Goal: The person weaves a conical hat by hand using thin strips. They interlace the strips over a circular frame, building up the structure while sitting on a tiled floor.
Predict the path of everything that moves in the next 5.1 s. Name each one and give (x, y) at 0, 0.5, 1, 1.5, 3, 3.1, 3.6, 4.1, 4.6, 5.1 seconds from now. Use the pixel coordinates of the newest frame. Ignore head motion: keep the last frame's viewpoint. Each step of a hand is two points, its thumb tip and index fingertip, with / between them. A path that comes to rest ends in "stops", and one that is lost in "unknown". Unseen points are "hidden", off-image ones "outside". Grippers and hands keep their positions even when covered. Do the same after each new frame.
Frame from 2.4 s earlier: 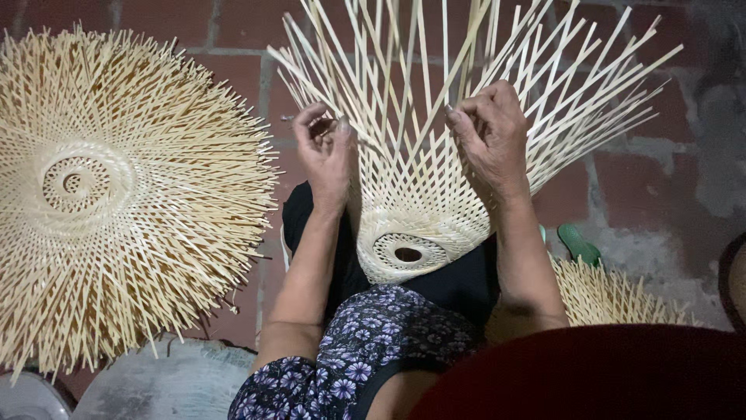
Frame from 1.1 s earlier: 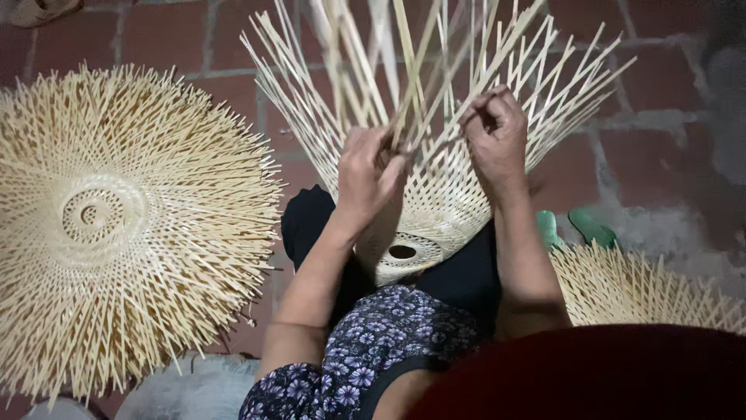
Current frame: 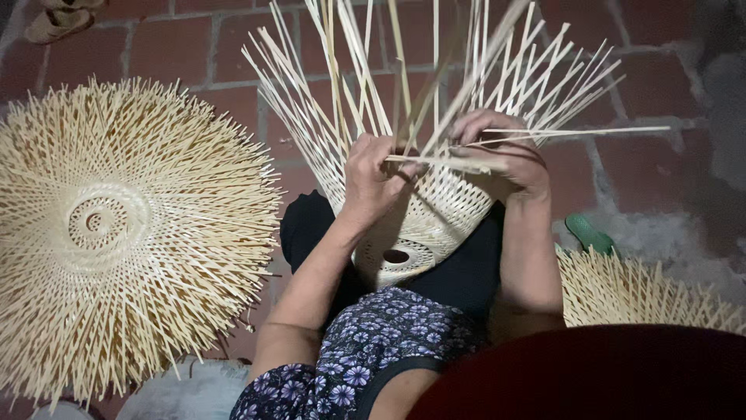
left hand: (423, 165)/(409, 156) (409, 165)/(414, 161) (420, 174)/(423, 170) (412, 165)/(408, 161) (412, 170)/(405, 164) (413, 165)/(401, 160) (414, 170)/(403, 166) (408, 165)/(409, 162) (392, 161)/(388, 150) (366, 146)/(368, 145)
right hand: (462, 152)/(463, 148) (433, 117)/(438, 105) (414, 149)/(424, 122) (440, 117)/(439, 101) (403, 145)/(413, 136) (423, 148)/(427, 139) (416, 121)/(429, 96) (398, 140)/(407, 119) (409, 127)/(422, 120) (434, 108)/(441, 120)

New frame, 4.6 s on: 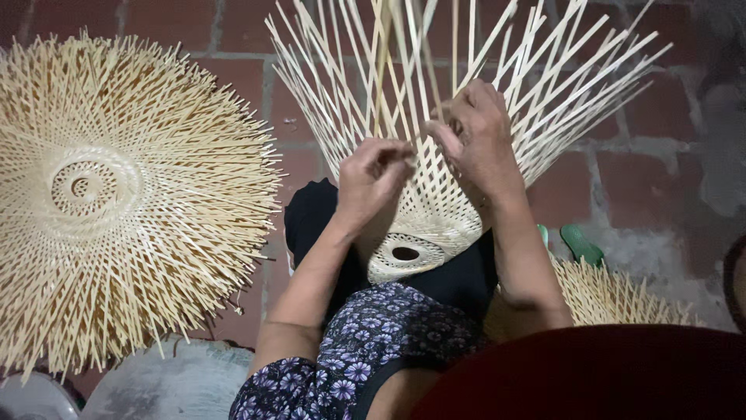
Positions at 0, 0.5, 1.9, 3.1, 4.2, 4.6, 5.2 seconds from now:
left hand: (403, 156)/(400, 144) (379, 138)/(381, 137) (411, 160)/(420, 150) (427, 163)/(430, 149) (425, 165)/(420, 157) (428, 163)/(426, 155) (435, 173)/(433, 169)
right hand: (424, 123)/(439, 117) (455, 107)/(460, 119) (447, 129)/(451, 121) (466, 127)/(464, 141) (454, 152)/(460, 143) (445, 125)/(454, 102) (424, 148)/(430, 128)

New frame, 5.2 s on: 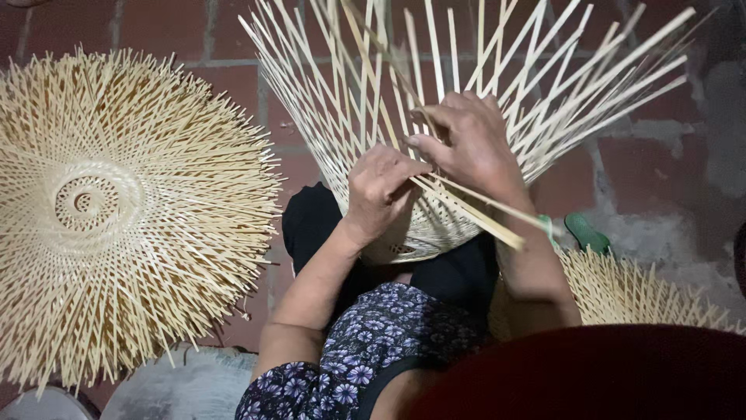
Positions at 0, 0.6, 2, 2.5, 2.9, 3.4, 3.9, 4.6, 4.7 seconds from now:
left hand: (429, 170)/(427, 166) (416, 158)/(415, 151) (406, 154)/(388, 136) (421, 153)/(407, 139) (430, 173)/(419, 130) (429, 175)/(436, 165) (425, 168)/(425, 162) (433, 171)/(432, 163) (431, 171)/(422, 157)
right hand: (417, 146)/(423, 126) (429, 149)/(433, 139) (471, 120)/(475, 136) (463, 125)/(467, 129) (468, 132)/(468, 133) (443, 140)/(449, 118) (464, 132)/(469, 126) (431, 144)/(438, 126) (439, 151)/(445, 145)

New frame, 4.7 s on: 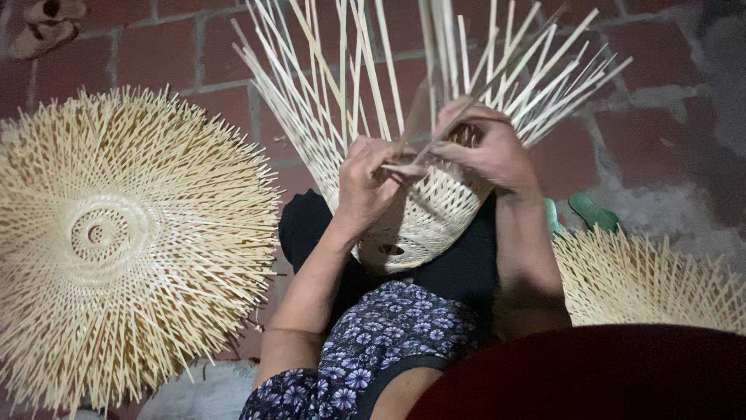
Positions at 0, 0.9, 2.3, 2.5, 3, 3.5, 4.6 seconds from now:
left hand: (422, 169)/(413, 156) (411, 168)/(409, 157) (405, 161)/(402, 156) (403, 163)/(403, 153) (406, 169)/(407, 161) (407, 160)/(395, 157) (367, 136)/(358, 128)
right hand: (429, 149)/(434, 142) (423, 137)/(425, 126) (434, 123)/(434, 114) (431, 117)/(444, 102) (421, 142)/(419, 127) (421, 138)/(423, 128) (469, 91)/(471, 76)

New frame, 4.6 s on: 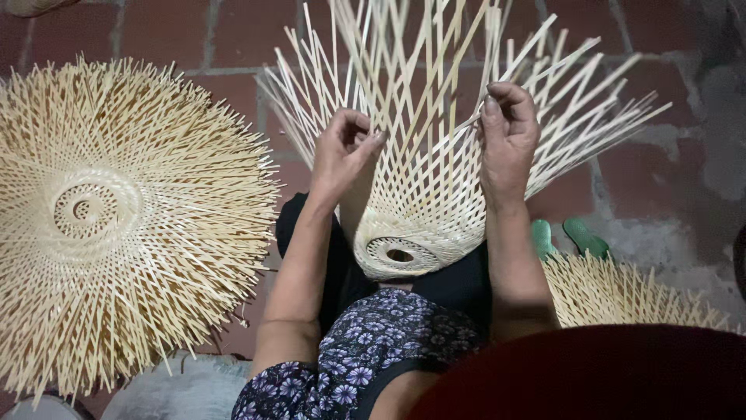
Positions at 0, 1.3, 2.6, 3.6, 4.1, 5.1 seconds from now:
left hand: (381, 136)/(372, 127) (418, 165)/(406, 149) (434, 174)/(432, 166) (422, 174)/(419, 165) (415, 169)/(411, 159) (413, 165)/(407, 161)
right hand: (487, 102)/(491, 88) (463, 124)/(468, 123) (448, 120)/(460, 109) (437, 128)/(446, 119) (425, 128)/(437, 105) (434, 122)/(447, 116)

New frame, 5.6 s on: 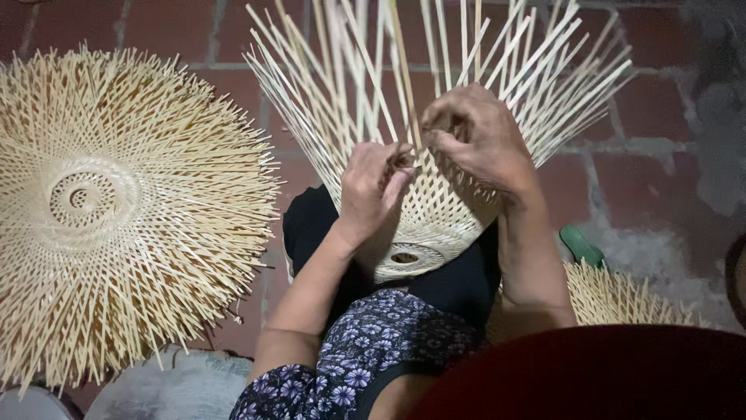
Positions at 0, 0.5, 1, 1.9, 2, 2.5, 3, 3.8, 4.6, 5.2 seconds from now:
left hand: (412, 165)/(403, 150) (410, 163)/(408, 157) (413, 158)/(402, 152) (414, 154)/(410, 131) (417, 155)/(413, 145) (409, 158)/(401, 135) (385, 147)/(375, 137) (419, 165)/(397, 133) (424, 176)/(431, 166) (429, 173)/(423, 162)
right hand: (425, 132)/(428, 125) (427, 141)/(429, 138) (428, 137)/(434, 131) (431, 143)/(435, 134) (434, 140)/(439, 133) (423, 125)/(434, 121) (475, 124)/(478, 139) (468, 122)/(474, 120) (458, 120)/(473, 113) (463, 154)/(468, 146)

